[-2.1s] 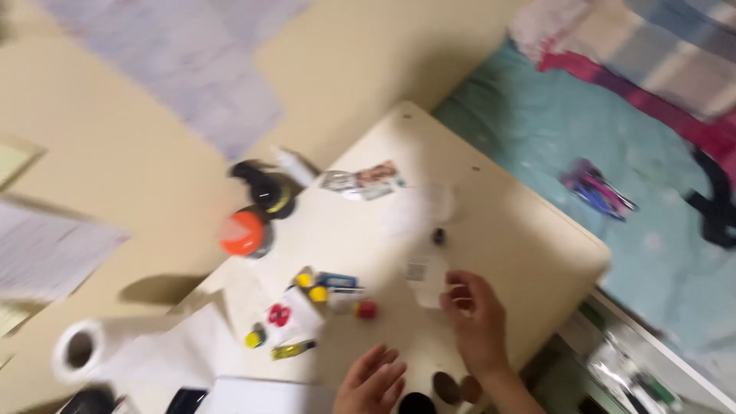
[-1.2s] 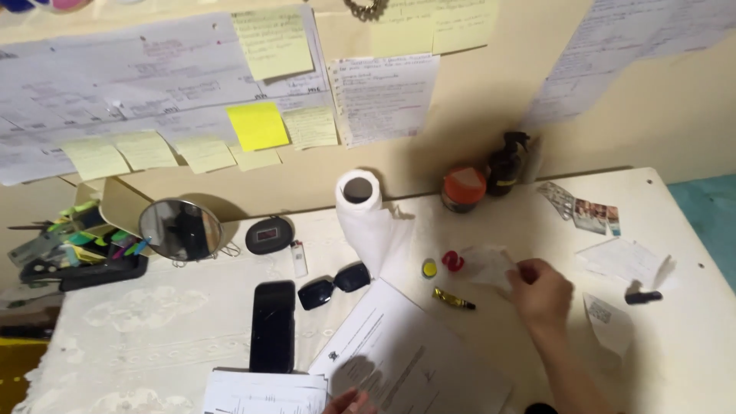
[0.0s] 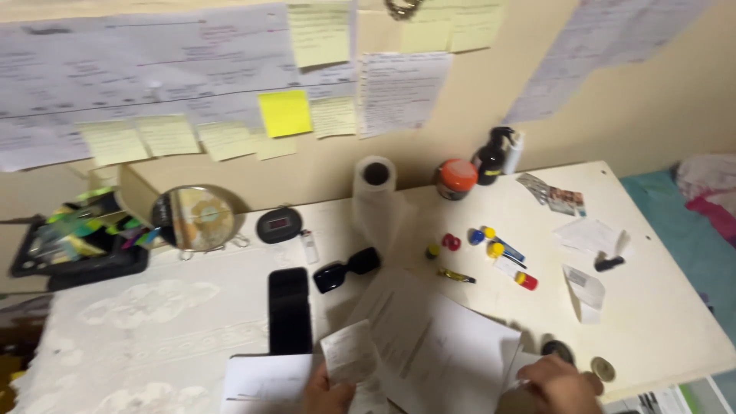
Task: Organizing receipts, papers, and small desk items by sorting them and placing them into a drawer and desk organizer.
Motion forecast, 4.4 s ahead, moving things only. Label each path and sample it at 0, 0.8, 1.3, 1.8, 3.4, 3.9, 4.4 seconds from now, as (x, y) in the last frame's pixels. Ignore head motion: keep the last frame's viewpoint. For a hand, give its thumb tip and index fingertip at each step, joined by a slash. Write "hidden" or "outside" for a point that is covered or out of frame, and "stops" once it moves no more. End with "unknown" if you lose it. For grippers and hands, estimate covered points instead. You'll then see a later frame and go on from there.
short white receipt: (351, 359) (379, 377) hidden hidden outside stops
long Carrefour receipt: (517, 380) (536, 302) (606, 340) (550, 377) (499, 329) (439, 317) (420, 355)
left hand: (350, 386)/(348, 360) (372, 387)/(366, 341) (470, 388)/(433, 305) outside/(474, 392) (297, 296)/(305, 285) (418, 317)/(410, 305) (403, 350)/(397, 324)
right hand: (526, 386)/(514, 383) (619, 331)/(612, 321) (658, 297)/(666, 279) (594, 301)/(592, 276) unknown

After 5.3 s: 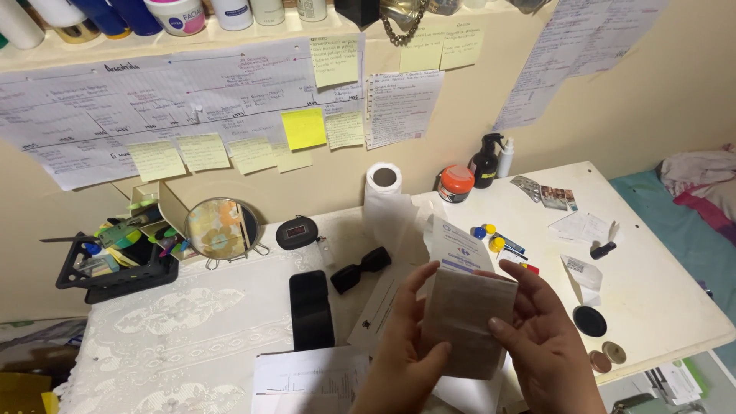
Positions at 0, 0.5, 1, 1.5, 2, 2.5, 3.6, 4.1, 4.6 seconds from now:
long Carrefour receipt: (468, 316) (476, 316) (478, 320) (476, 325) (474, 311) (513, 294) (423, 336) (430, 336) (421, 337)
left hand: (443, 352)/(437, 266) (445, 325)/(451, 296) (449, 323)/(452, 295) (449, 320)/(453, 294) (416, 351)/(405, 354) (369, 355)/(389, 352) (410, 286)/(396, 248) (413, 286)/(408, 273) (419, 284)/(428, 271)
right hand: (494, 324)/(504, 266) (528, 309)/(523, 267) (533, 306)/(525, 265) (529, 309)/(522, 268) (572, 298)/(584, 259) (608, 277)/(637, 247) (448, 376)/(435, 345) (456, 368)/(445, 349) (447, 357)/(434, 308)

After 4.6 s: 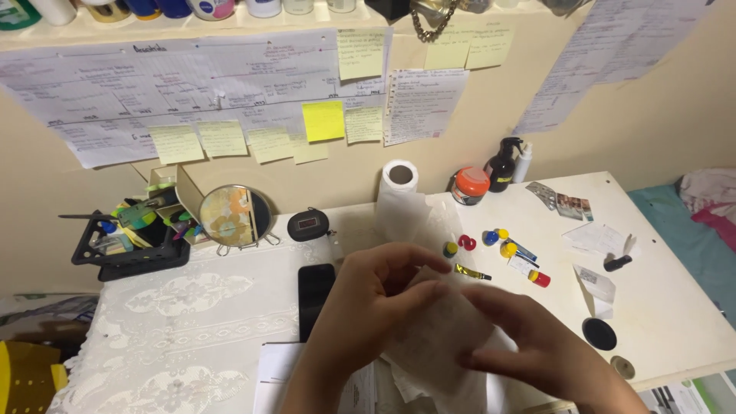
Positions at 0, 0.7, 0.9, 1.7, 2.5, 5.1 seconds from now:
long Carrefour receipt: (439, 336) (469, 333) (475, 319) (545, 337) (587, 323) hidden
left hand: (442, 282)/(451, 270) (417, 290)/(440, 280) (449, 299)/(456, 282) (547, 304)/(544, 292) (569, 272)/(592, 280) (402, 328)/(397, 311)
right hand: (463, 358)/(452, 307) (506, 331)/(488, 320) (513, 310)/(496, 266) (601, 314)/(576, 291) (626, 291)/(636, 280) (605, 294)/(605, 306)

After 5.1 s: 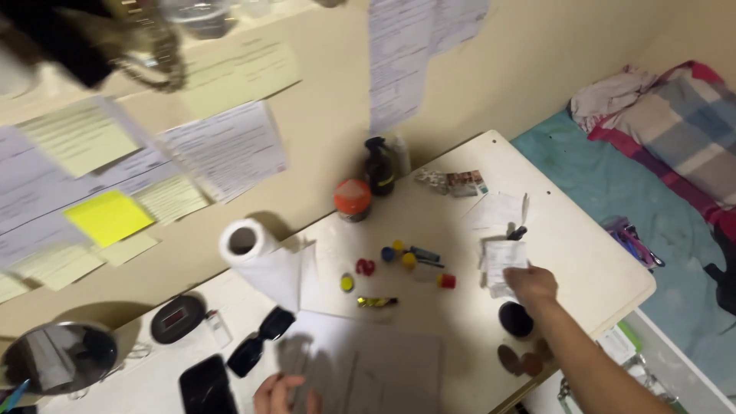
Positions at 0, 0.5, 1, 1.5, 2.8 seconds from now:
small receipt with QR code: (504, 265) (480, 189) (477, 149) stops
white printed letter with crest: (362, 366) (362, 366) (337, 371) (342, 380) (358, 377)
left hand: (313, 396)/(301, 380) (361, 333)/(352, 318) unknown
right hand: (508, 272)/(514, 280) (489, 183)/(509, 177) (364, 381)/(374, 332) (383, 373)/(365, 348) (394, 391)/(394, 343)

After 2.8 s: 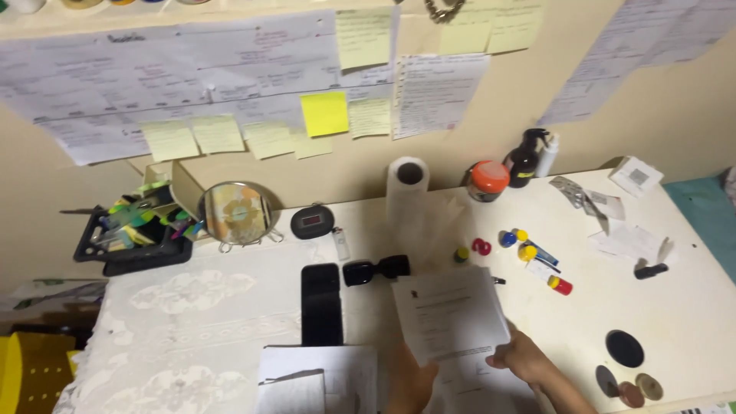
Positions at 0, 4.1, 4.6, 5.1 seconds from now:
stack of white papers: (319, 381) (450, 308) (468, 379) (554, 406)
right hand: (490, 360)/(495, 322) (500, 333)/(489, 296) (500, 357)/(518, 313) outside/(594, 390)

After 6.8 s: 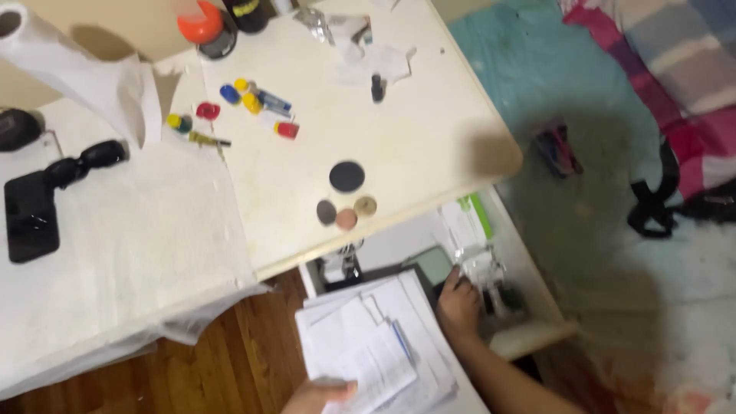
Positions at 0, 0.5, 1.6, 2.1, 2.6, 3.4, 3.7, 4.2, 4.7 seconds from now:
stack of white papers: (379, 351) (404, 241) (400, 248) (373, 258) (424, 207) (424, 207) (424, 207) hidden hidden
mint green wallet: (430, 270) (501, 284) (480, 286) (414, 259) (386, 249) (388, 227) (388, 227) hidden hidden
small black bottle: (377, 87) (377, 87) (377, 87) (377, 87) (377, 87) (377, 87) (377, 87) (349, 82) (85, 99)
left hand: (351, 376)/(351, 374) (383, 312)/(374, 316) (390, 256)/(374, 245) (374, 258)/(353, 242) (384, 270)/(372, 248) (354, 202)/(359, 184) (294, 165)/(300, 144) (186, 185)/(198, 170) (111, 117)/(108, 86)
right hand: (456, 277)/(458, 263) (515, 308)/(497, 283) (499, 322)/(485, 275) (428, 293)/(419, 242) (390, 255)/(401, 218) (407, 174)/(407, 147) (380, 116)/(375, 84) (350, 84)/(348, 77) (55, 103)/(39, 74)

